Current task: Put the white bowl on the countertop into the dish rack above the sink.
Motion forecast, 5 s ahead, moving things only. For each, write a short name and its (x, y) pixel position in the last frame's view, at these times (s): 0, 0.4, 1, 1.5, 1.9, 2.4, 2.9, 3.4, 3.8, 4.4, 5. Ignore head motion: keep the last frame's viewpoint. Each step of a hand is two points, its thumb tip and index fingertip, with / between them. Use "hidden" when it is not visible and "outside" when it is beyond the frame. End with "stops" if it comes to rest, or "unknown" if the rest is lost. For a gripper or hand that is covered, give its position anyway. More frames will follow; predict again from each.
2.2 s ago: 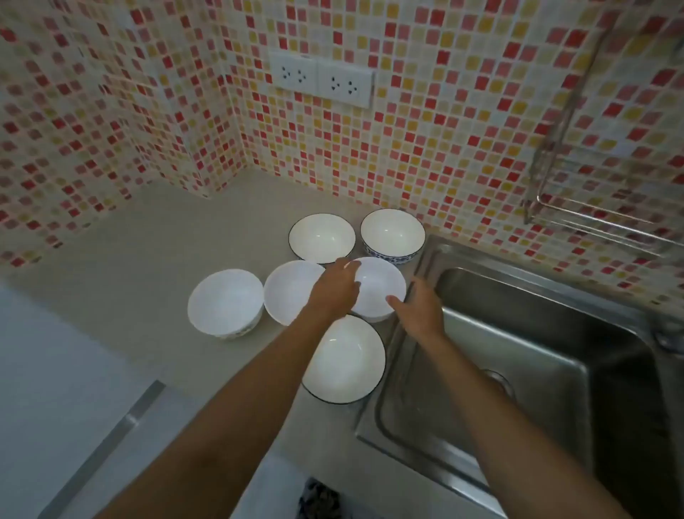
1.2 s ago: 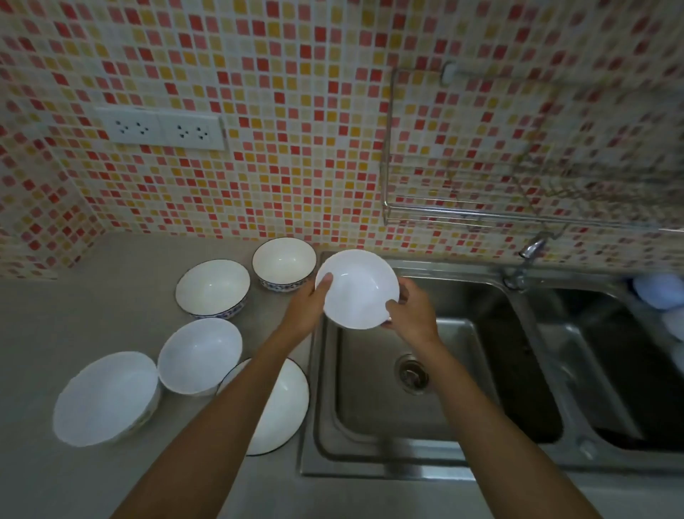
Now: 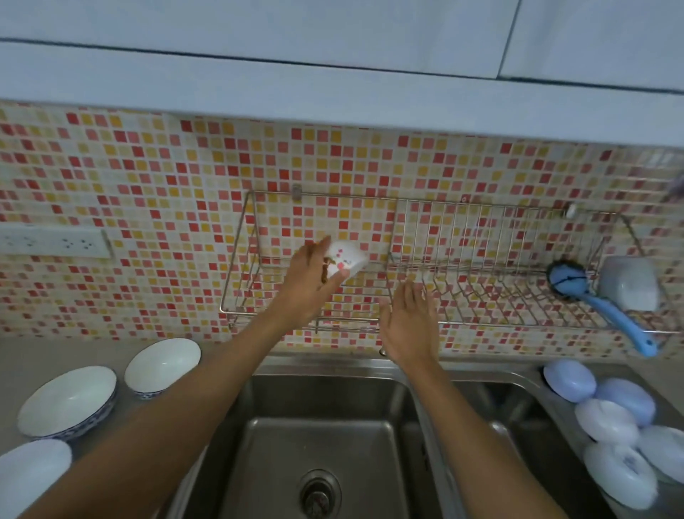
white bowl with colorful print: (343, 262) (346, 285) (347, 290) (362, 283) stops
white bowl with colorful print: (29, 475) (29, 475) (29, 475) (29, 475) (29, 475) (29, 475) (29, 475) (58, 483) (62, 474) (163, 385) (267, 310)
left hand: (345, 268)/(328, 235) (355, 310)/(359, 265) (353, 301)/(356, 275) (352, 295)/(364, 268) (355, 290)/(359, 266) (311, 331)/(311, 301) (56, 432)/(57, 401) outside outside (102, 358)/(127, 358) (225, 275)/(241, 276)
right hand: (385, 299)/(403, 282) (386, 303)/(401, 287) (385, 303)/(400, 287) (386, 306)/(401, 292) (385, 306)/(400, 295) (352, 333)/(376, 304) (138, 436)/(153, 400) (42, 472)/(85, 438) (71, 455)/(75, 451) (179, 381)/(181, 381) (321, 309)/(319, 306)

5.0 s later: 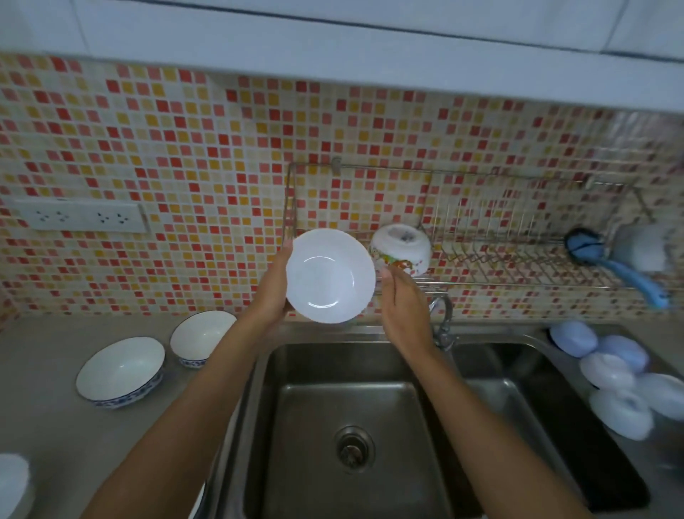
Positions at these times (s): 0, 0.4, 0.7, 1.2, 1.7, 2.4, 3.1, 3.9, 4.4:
white bowl with colorful print: (330, 275) (344, 232) (334, 248) (331, 257) (332, 253) (328, 248) stops
white bowl with colorful print: (14, 485) (14, 485) (14, 485) (14, 485) (14, 485) (14, 485) (14, 485) (41, 445) (230, 353)
left hand: (300, 241)/(312, 242) (359, 209)/(336, 190) (365, 265)/(349, 226) (357, 273)/(355, 246) (351, 265)/(347, 244) (348, 276)/(337, 255) outside outside (167, 346)/(186, 341)
right hand: (386, 272)/(377, 271) (397, 283)/(410, 260) (394, 287)/(410, 261) (392, 289)/(407, 264) (404, 295)/(411, 272) (391, 307)/(412, 275) (59, 468)/(79, 429) (54, 453)/(66, 438) (250, 375)/(255, 361)

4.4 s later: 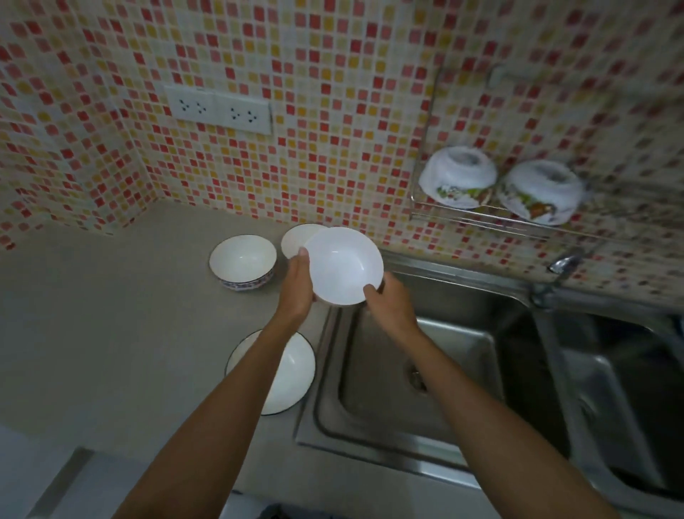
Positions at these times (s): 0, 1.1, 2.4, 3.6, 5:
white bowl with colorful print: (343, 265) (554, 136) (554, 193) (546, 189) (546, 189)
white bowl with blue patterned band: (280, 371) (280, 371) (280, 371) (280, 371) (345, 323)
left hand: (302, 245)/(312, 246) (575, 141)/(558, 95) (566, 204)/(576, 170) (390, 281)/(372, 247) (306, 285)/(324, 291)
right hand: (367, 289)/(369, 277) (580, 214)/(616, 199) (582, 220)/(604, 206) (464, 295)/(477, 269) (380, 320)/(376, 314)

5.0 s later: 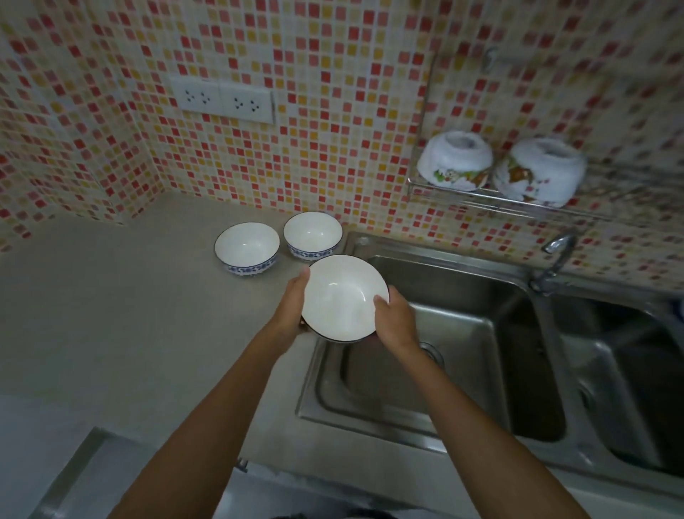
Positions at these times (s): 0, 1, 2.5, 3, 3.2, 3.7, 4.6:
white bowl with blue patterned band: (344, 297) (513, 124) (464, 157) (461, 159) (465, 160) (452, 159) (452, 159)
left hand: (307, 262)/(324, 270) (485, 75)/(471, 80) (486, 188)/(491, 143) (485, 186)/(488, 148) (491, 160)/(480, 141) (453, 206)/(449, 175) (295, 224)/(297, 206)
right hand: (379, 298)/(375, 293) (539, 182)/(553, 169) (539, 195)/(544, 185) (540, 197)/(543, 189) (533, 207)/(548, 190) (525, 207)/(545, 188) (319, 245)/(334, 237)

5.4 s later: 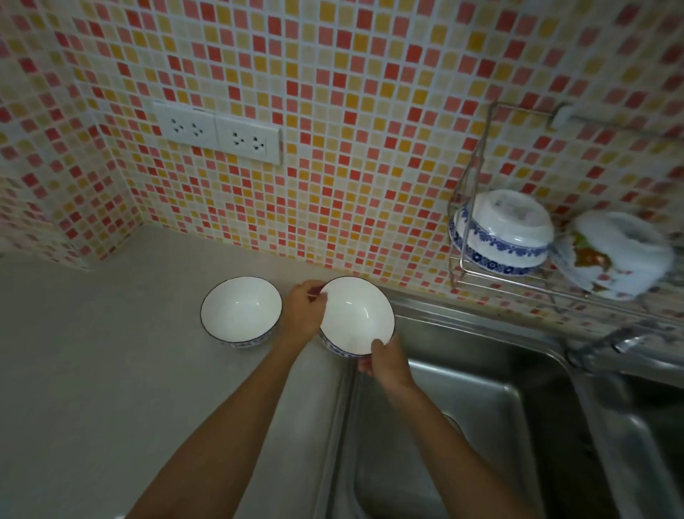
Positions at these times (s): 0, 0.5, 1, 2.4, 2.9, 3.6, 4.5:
white bowl with blue patterned band: (356, 317) (447, 347) (592, 296) (609, 252) (605, 250) (597, 246) (597, 246)
left hand: (325, 291)/(325, 283) (414, 321)/(434, 318) (584, 261)/(593, 260) (642, 290)/(676, 232) (633, 298)/(675, 242) (560, 273)/(539, 225) (241, 315)/(224, 293)
right hand: (377, 346)/(379, 333) (508, 370)/(498, 358) outside/(677, 305) (683, 320)/outside outside (645, 304)/(668, 268) (312, 353)/(330, 317)

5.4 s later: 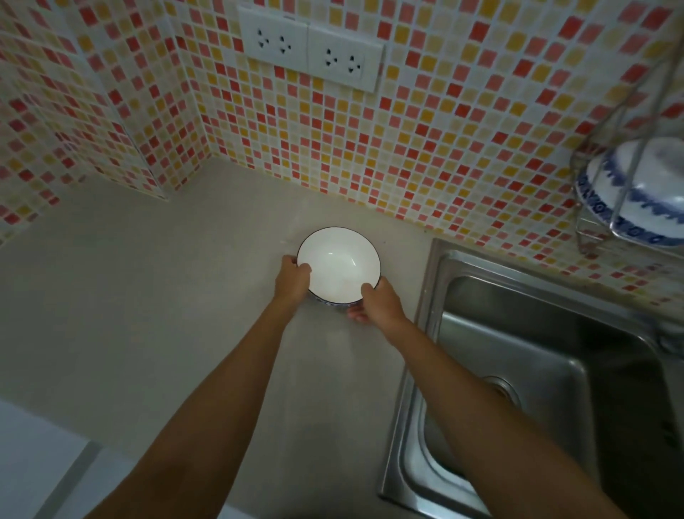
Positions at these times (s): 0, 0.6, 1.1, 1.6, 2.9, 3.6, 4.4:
white bowl with blue patterned band: (339, 266) (508, 299) outside outside outside outside outside
left hand: (307, 269)/(302, 264) (457, 265)/(472, 259) outside outside outside outside outside
right hand: (366, 291)/(363, 286) (541, 330)/(530, 317) outside outside outside outside outside

